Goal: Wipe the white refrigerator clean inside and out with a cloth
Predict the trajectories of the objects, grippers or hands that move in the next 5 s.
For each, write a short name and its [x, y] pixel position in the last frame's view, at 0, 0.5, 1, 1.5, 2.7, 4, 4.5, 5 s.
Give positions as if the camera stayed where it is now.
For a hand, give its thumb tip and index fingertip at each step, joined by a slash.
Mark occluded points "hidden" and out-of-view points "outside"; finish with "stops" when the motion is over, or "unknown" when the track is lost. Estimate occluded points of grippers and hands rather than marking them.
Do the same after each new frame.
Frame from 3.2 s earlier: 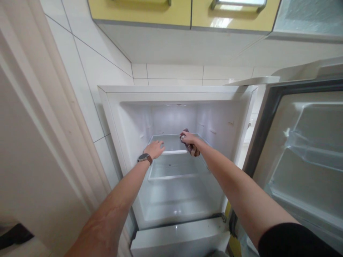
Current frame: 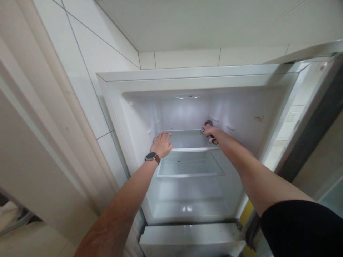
gray-purple patterned cloth: [210, 133] [210, 136] [200, 123] [166, 111] [164, 127] [189, 133] [185, 133] [185, 134]
right hand: [199, 133]/[200, 131] [201, 136]/[201, 132] [203, 115]/[205, 110] [168, 117]/[162, 116] [166, 131]/[162, 130] [187, 130]/[183, 128] [183, 129]/[176, 129] [180, 129]/[180, 129]

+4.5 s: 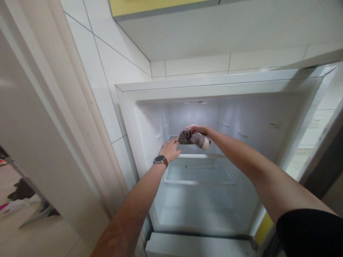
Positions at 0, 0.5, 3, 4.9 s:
gray-purple patterned cloth: [193, 138] [193, 139] hidden [205, 130]

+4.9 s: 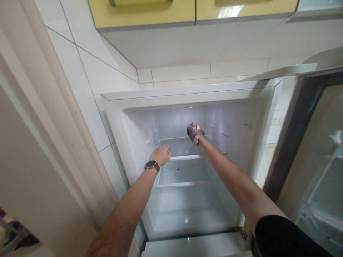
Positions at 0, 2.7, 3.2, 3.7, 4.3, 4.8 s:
gray-purple patterned cloth: [193, 133] [214, 135] [211, 136] [208, 138] [183, 149] [195, 147]
right hand: [185, 136]/[186, 132] [206, 140]/[205, 140] unknown

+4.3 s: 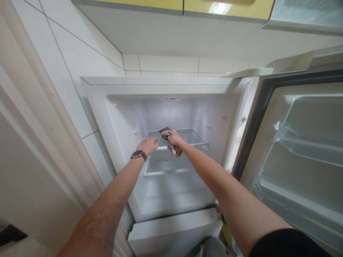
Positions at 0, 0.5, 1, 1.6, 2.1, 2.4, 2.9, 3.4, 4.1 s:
gray-purple patterned cloth: [170, 141] [181, 140] [177, 141] [172, 142] [174, 143] [170, 141] [148, 150] [140, 121] [139, 117]
left hand: [157, 144]/[158, 142] [157, 144]/[158, 143] [157, 145]/[158, 143] [156, 144]/[158, 143] [181, 137]/[180, 135] [173, 138]/[171, 138] [152, 144]/[152, 147] [149, 123]/[148, 122] [147, 120]/[150, 117]
right hand: [169, 138]/[166, 135] [178, 132]/[178, 132] unknown

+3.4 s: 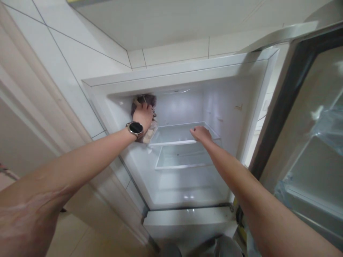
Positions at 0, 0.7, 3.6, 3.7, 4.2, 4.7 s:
gray-purple patterned cloth: [145, 116] [144, 113] [167, 134] [166, 134] [180, 140] [189, 148]
left hand: [154, 118]/[154, 117] [152, 115]/[155, 112] [178, 124]/[175, 124] [174, 132]/[171, 132] [180, 141]/[181, 139] [179, 160]/[186, 155]
right hand: [191, 130]/[193, 134] [191, 130]/[193, 134] [191, 131]/[194, 132] [191, 131]/[194, 132] [194, 128]/[194, 130] [198, 166]/[197, 162]

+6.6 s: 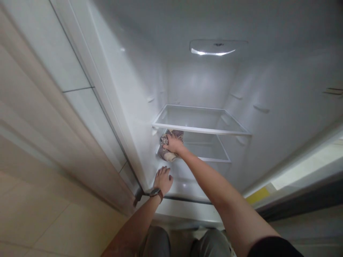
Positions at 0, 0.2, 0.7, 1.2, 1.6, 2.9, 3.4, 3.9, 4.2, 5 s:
gray-purple patterned cloth: [170, 145] [170, 140] [172, 135] [175, 131] [178, 127] [217, 135] [218, 133] [217, 138] [217, 140] [190, 142]

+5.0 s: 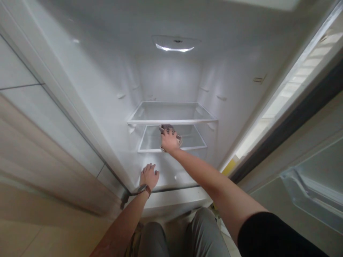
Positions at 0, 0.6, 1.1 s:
gray-purple patterned cloth: [170, 136] [153, 136] [152, 133]
right hand: [163, 138]/[162, 136] [147, 136]/[146, 133] [146, 133]/[144, 132]

